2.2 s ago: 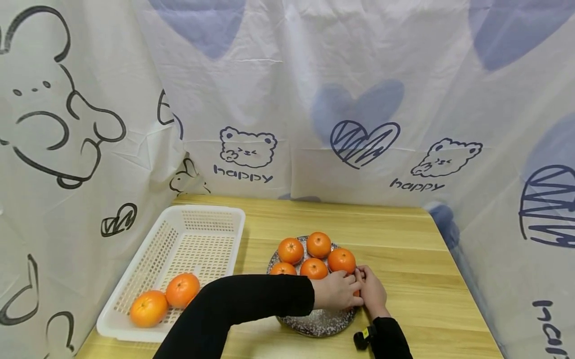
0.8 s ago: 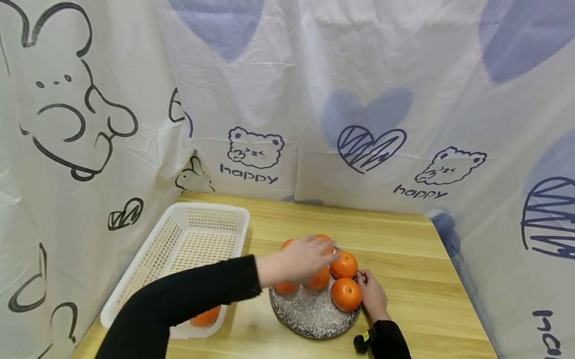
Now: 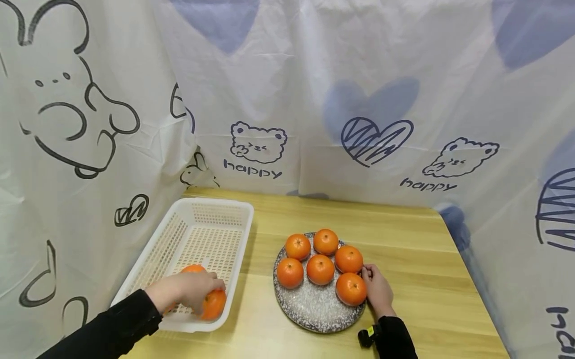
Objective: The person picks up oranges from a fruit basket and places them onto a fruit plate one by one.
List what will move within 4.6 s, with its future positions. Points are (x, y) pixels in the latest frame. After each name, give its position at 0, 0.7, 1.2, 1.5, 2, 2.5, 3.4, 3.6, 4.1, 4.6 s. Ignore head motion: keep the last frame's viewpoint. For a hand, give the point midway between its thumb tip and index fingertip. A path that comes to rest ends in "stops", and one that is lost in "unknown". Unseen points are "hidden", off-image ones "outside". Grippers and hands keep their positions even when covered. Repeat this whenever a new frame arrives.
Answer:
orange: (210, 302) (209, 303) (224, 263) (281, 251) (328, 313) stops
left hand: (207, 304) (208, 308) (226, 268) (284, 258) (332, 317) (328, 320) (326, 316) (331, 309) (296, 232) (222, 244)

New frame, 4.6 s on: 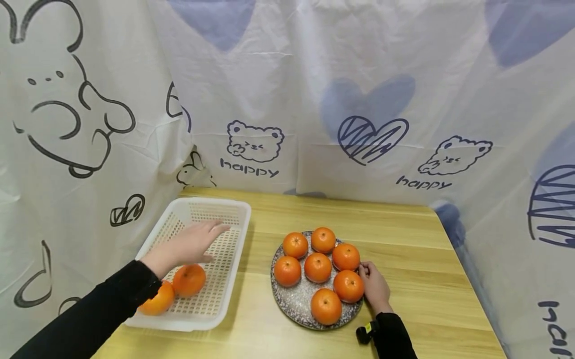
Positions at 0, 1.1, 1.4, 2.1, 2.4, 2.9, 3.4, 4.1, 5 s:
orange: (189, 280) (206, 253) (243, 242) (297, 300) stops
left hand: (219, 243) (209, 257) (246, 247) (298, 301) (300, 301) (301, 301) (301, 301) (303, 303) (209, 246)

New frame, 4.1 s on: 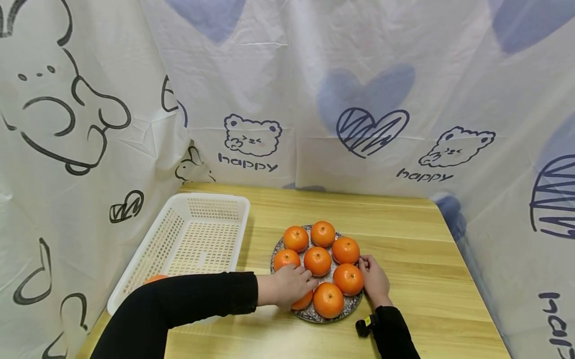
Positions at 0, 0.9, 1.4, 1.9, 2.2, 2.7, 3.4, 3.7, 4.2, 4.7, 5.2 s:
orange: (156, 291) (156, 291) (161, 287) (166, 282) (199, 240) (282, 226) (302, 246) (303, 247) (304, 247) (304, 248) hidden
left hand: (303, 297) (208, 242) unknown

